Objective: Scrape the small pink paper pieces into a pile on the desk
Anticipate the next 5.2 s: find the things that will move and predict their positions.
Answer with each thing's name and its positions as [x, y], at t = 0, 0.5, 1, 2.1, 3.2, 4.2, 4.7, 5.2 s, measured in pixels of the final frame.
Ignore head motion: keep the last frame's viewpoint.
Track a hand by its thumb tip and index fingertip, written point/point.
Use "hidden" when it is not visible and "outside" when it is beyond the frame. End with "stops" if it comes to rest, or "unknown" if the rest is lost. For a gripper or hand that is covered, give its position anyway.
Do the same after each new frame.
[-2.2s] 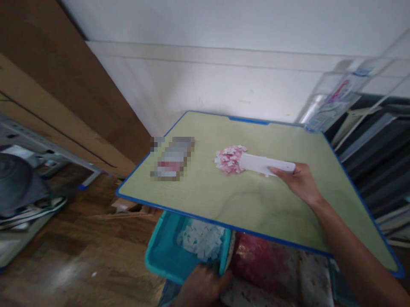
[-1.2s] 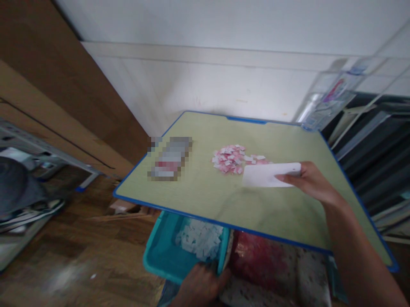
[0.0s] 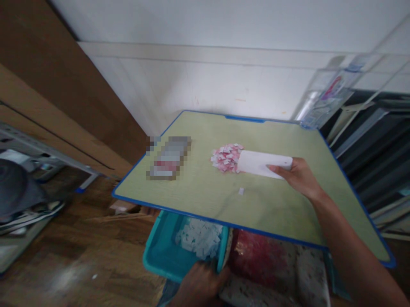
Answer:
white plastic scraper: [263, 164] [272, 167] [272, 173] [245, 187] [267, 166] [278, 162] [279, 156] [271, 161]
right hand: [273, 169]/[271, 167] [278, 171]/[277, 172] [282, 179]/[279, 177] [257, 192]/[250, 187] [272, 175]/[269, 168] [283, 166]/[282, 163] [284, 161]/[283, 159] [279, 165]/[279, 166]

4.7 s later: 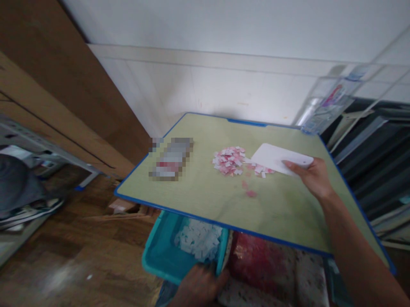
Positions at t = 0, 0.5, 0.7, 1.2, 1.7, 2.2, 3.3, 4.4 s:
white plastic scraper: [280, 159] [272, 164] [278, 162] [272, 164] [272, 163] [276, 166] [266, 176] [268, 185]
right hand: [285, 165]/[283, 163] [280, 169]/[279, 170] [283, 167]/[283, 169] [277, 169]/[276, 170] [278, 169]/[277, 169] [285, 171]/[286, 173] [275, 179]/[270, 178] [274, 190]/[267, 189]

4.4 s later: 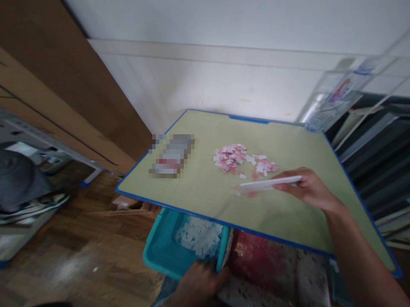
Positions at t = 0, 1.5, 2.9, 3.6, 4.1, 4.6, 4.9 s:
white plastic scraper: [270, 183] [251, 198] [245, 209] [240, 219] [266, 173] [264, 181] [249, 195]
right hand: [276, 189]/[268, 187] [260, 201]/[248, 197] [256, 209]/[243, 208] [251, 223]/[238, 221] [272, 180]/[266, 176] [271, 186]/[262, 182] [259, 196]/[250, 194]

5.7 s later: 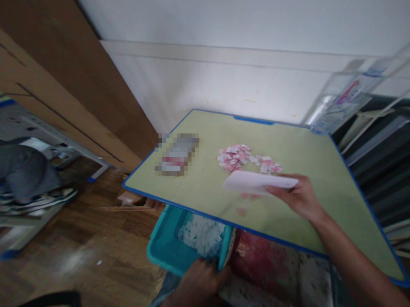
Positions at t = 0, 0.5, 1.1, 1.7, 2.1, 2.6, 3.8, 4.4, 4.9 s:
white plastic scraper: [259, 182] [269, 173] [268, 179] [248, 206] [282, 220] [263, 185] [304, 187] [280, 207] [287, 229]
right hand: [267, 188]/[265, 186] [275, 177]/[270, 175] [274, 182]/[270, 179] [262, 207]/[254, 205] [295, 217]/[289, 220] [272, 188]/[266, 185] [312, 197]/[307, 193] [290, 209]/[283, 208] [303, 229]/[291, 229]

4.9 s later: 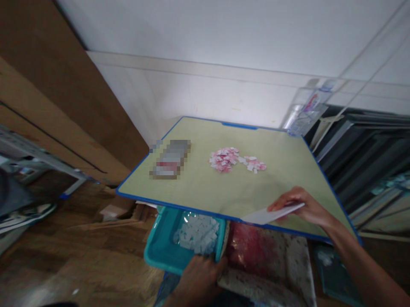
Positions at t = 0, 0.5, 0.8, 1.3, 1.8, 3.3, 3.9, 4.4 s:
white plastic scraper: [272, 214] [277, 214] [302, 183] [279, 201] [279, 211] [253, 173] [251, 174] [245, 173]
left hand: [221, 283]/[222, 269] [220, 282]/[223, 262] [220, 283]/[224, 263] [221, 283]/[223, 265] [220, 282]/[223, 264] [214, 290]/[221, 266] [215, 289]/[221, 267] [214, 286]/[221, 267]
right hand: [283, 211]/[275, 214] [284, 214]/[279, 213] [308, 189]/[305, 186] [289, 203]/[285, 202] [287, 216]/[288, 218] [264, 171]/[265, 170] [260, 173]/[260, 174] [254, 176]/[255, 176]

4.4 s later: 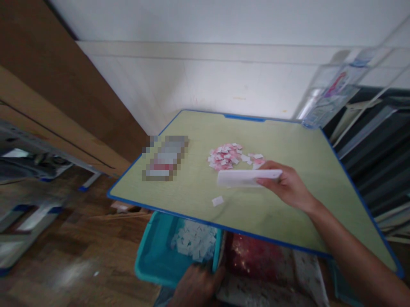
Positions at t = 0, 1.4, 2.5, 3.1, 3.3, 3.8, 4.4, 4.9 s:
white plastic scraper: [247, 177] [233, 187] [260, 165] [273, 163] [280, 158] [289, 163] [247, 191] [225, 200]
right hand: [258, 182]/[259, 181] [242, 190]/[246, 191] [269, 167]/[270, 166] [279, 165]/[280, 163] [285, 161]/[286, 159] [296, 164]/[297, 162] [255, 189]/[255, 189] [236, 199]/[237, 201]

